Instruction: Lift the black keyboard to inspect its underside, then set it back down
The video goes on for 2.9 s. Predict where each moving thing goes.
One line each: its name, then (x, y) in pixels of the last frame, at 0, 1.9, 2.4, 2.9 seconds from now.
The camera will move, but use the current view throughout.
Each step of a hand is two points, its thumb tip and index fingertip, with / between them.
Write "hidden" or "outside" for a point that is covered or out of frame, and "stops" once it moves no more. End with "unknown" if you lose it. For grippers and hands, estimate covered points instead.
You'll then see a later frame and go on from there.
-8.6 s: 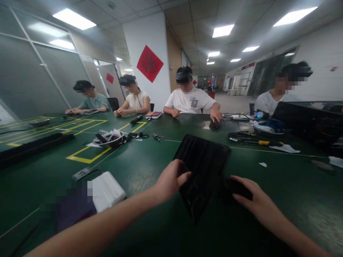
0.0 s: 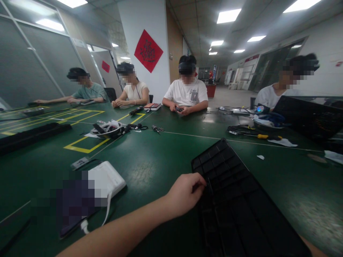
black keyboard: (241, 203) (236, 199) (143, 142) (130, 146)
left hand: (201, 188)/(207, 190) (214, 198)/(206, 184) (143, 145)/(137, 143) (125, 146)/(124, 145)

